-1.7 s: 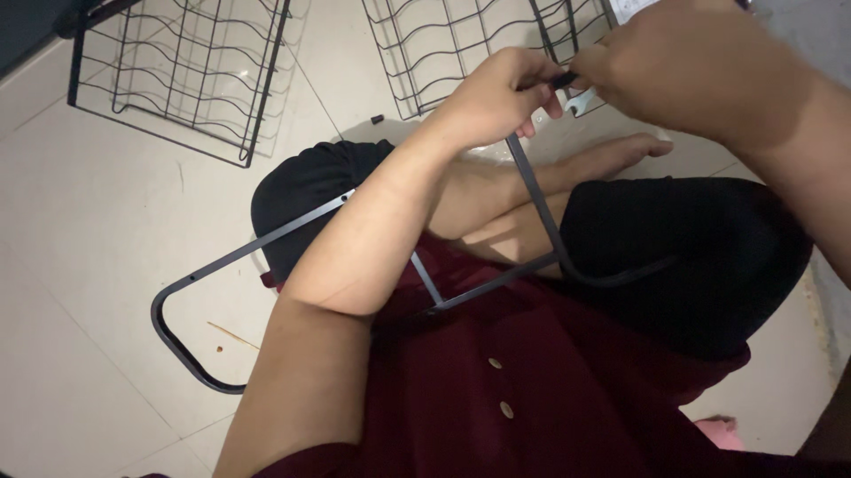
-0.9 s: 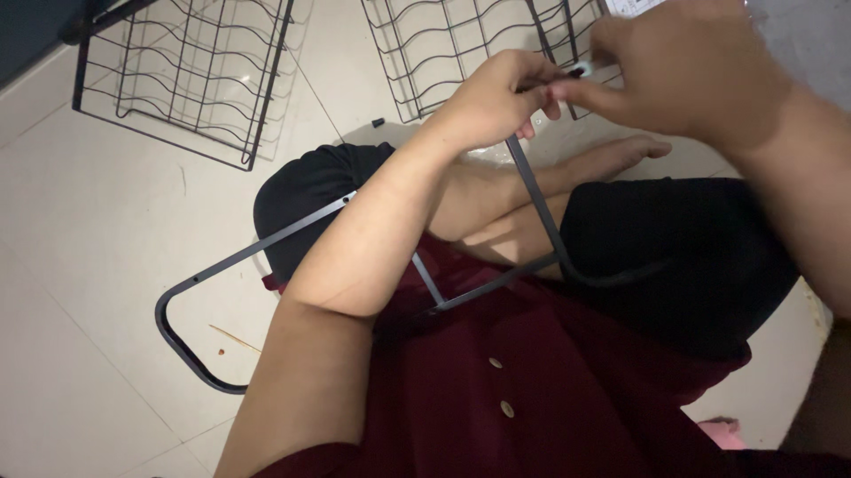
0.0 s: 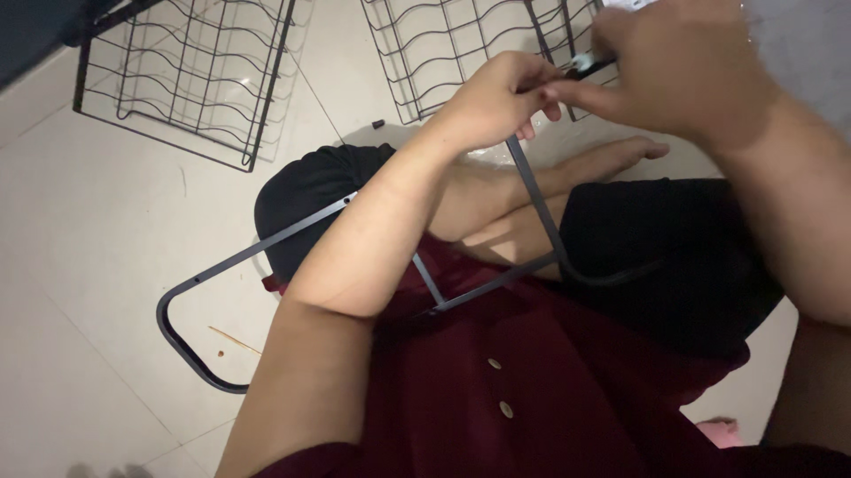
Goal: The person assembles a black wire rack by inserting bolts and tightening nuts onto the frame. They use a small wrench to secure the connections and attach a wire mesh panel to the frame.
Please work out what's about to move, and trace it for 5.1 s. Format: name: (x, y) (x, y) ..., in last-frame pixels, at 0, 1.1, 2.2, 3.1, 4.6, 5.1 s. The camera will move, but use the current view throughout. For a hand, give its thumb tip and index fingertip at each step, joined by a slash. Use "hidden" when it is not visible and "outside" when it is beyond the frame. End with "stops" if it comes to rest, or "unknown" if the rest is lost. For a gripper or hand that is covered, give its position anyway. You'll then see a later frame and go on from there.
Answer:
black metal side frame: (428, 281) (428, 281) (429, 286) (423, 266) (420, 245) (426, 262)
small light blue wrench: (581, 61) (586, 114) hidden hidden hidden (522, 110)
left hand: (547, 88)/(567, 83) (547, 101)/(560, 85) (554, 76)/(552, 90) (547, 72)/(544, 77) (538, 55)/(539, 31) (543, 56)/(527, 35)
right hand: (563, 91)/(600, 52) (576, 94)/(562, 69) (556, 119)/(560, 121) (513, 80)/(523, 65) (503, 78)/(504, 63) (543, 97)/(534, 77)

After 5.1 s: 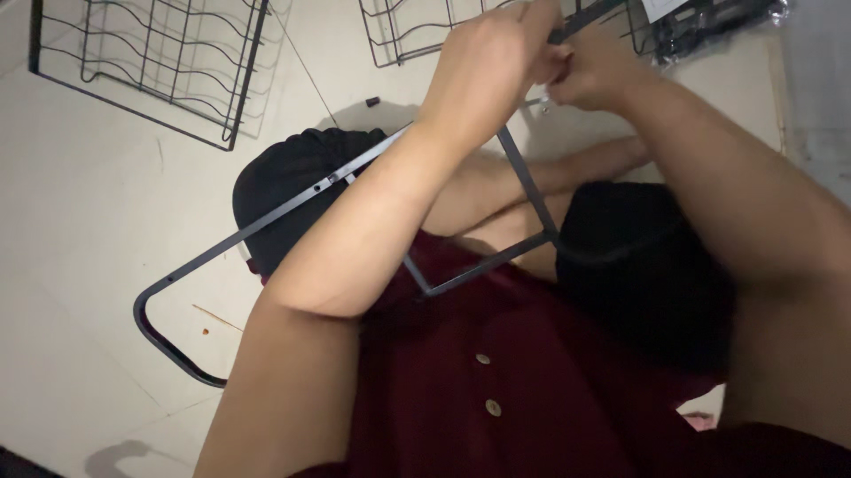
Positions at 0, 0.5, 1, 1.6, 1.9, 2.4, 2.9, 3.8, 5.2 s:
left hand: (558, 50)/(542, 26) (535, 35)/(549, 14) (513, 42)/outside (511, 37)/outside (510, 38)/(540, 12) (513, 39)/(544, 23) (522, 38)/(544, 30) (523, 38)/(543, 33) (508, 50)/(525, 30)
right hand: (554, 84)/(546, 61) (616, 20)/(613, 14) (540, 41)/(558, 24) (541, 49)/(556, 12) (557, 37)/(553, 22) (552, 34)/(540, 16) (535, 35)/(564, 21) (540, 37)/(564, 22) (545, 73)/(549, 77)

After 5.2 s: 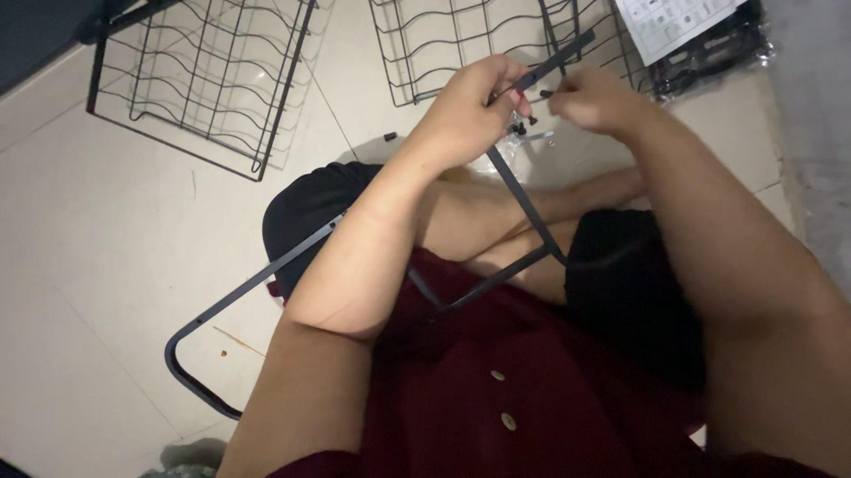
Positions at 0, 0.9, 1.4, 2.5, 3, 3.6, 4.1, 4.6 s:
black metal side frame: (425, 287) (456, 271) (455, 263) (436, 286) (432, 289) (432, 294) (430, 295) (424, 286)
silver bolt: hidden (649, 121) (638, 97) (567, 111) (569, 121) (569, 116) (567, 114) hidden
left hand: (517, 94)/(532, 77) (559, 140)/(582, 114) (555, 127)/(581, 101) (549, 127)/(568, 111) (549, 129)/(565, 117) (547, 130)/(567, 109) (551, 124)/(569, 100) (490, 53)/(494, 47)
right hand: (551, 111)/(554, 114) (643, 128)/(629, 108) (632, 101)/(643, 85) (582, 122)/(584, 115) (566, 126)/(565, 113) (575, 127)/(580, 109) (581, 120)/(580, 104) (618, 41)/(614, 36)

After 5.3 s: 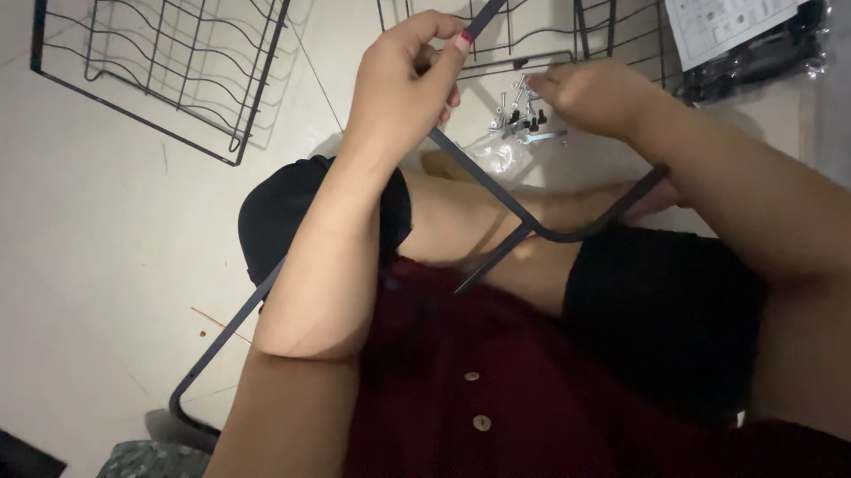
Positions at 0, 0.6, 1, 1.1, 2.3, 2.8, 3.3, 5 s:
black metal side frame: (445, 272) (418, 285) (412, 287) (411, 291) (440, 283) stops
left hand: (466, 40)/(468, 36) (466, 28)/(468, 13) (469, 31)/(476, 12) (465, 16)/(476, 25) (418, 15)/(425, 38) unknown
right hand: (555, 97)/(530, 75) (532, 109)/(526, 103) (536, 113)/(526, 99) (552, 121)/(540, 99) (649, 176)/(643, 160) (637, 174)/(635, 165) (628, 179)/(635, 159) (645, 189)/(655, 168)

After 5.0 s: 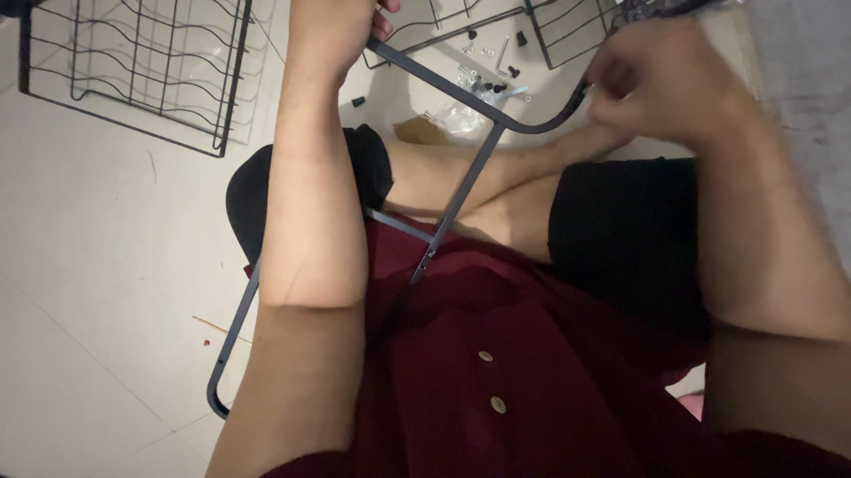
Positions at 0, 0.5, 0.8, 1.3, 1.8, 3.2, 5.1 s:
black metal side frame: (425, 238) (426, 236) (425, 236) (425, 237) (425, 235) (399, 232) (400, 318)
black wire rack basket: (489, 11) (489, 11) (489, 11) (489, 11) (489, 11) outside (636, 27)
silver bolt: (585, 89) (585, 88) (583, 89) (575, 102) (581, 92) (597, 143) (641, 318)
left hand: outside outside outside outside outside outside (508, 67)/(512, 56)
right hand: (598, 100)/(603, 78) (592, 93)/(598, 80) (592, 94)/(596, 83) (580, 96)/(597, 82) (589, 92)/(591, 84) outside outside

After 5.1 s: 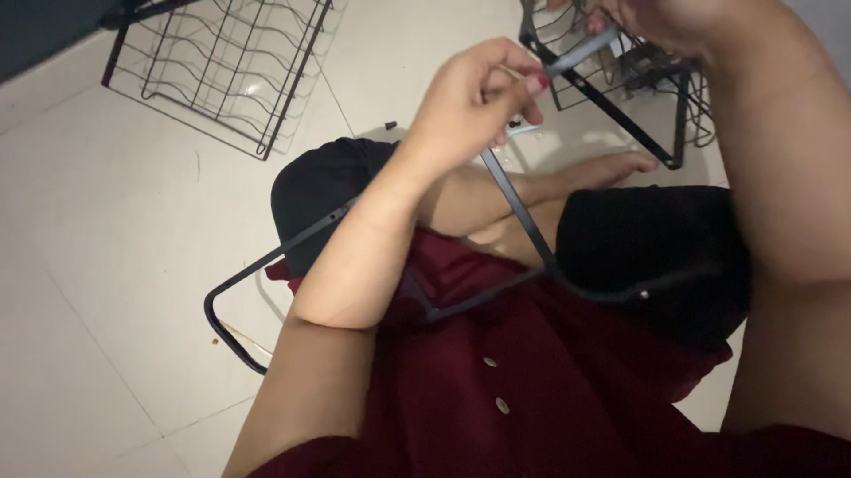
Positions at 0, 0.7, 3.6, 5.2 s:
black metal side frame: (425, 295) (398, 333) (423, 299) (368, 210)
black wire rack basket: (632, 73) (662, 94) (627, 162) (530, 136)
silver bolt: (644, 295) (690, 383) (642, 327) (507, 265)
left hand: (537, 82)/(539, 76) (539, 55)/(544, 32) (487, 34)/(490, 61) outside
right hand: outside/(579, 2) outside (620, 5)/(634, 57) (510, 7)/(511, 12)

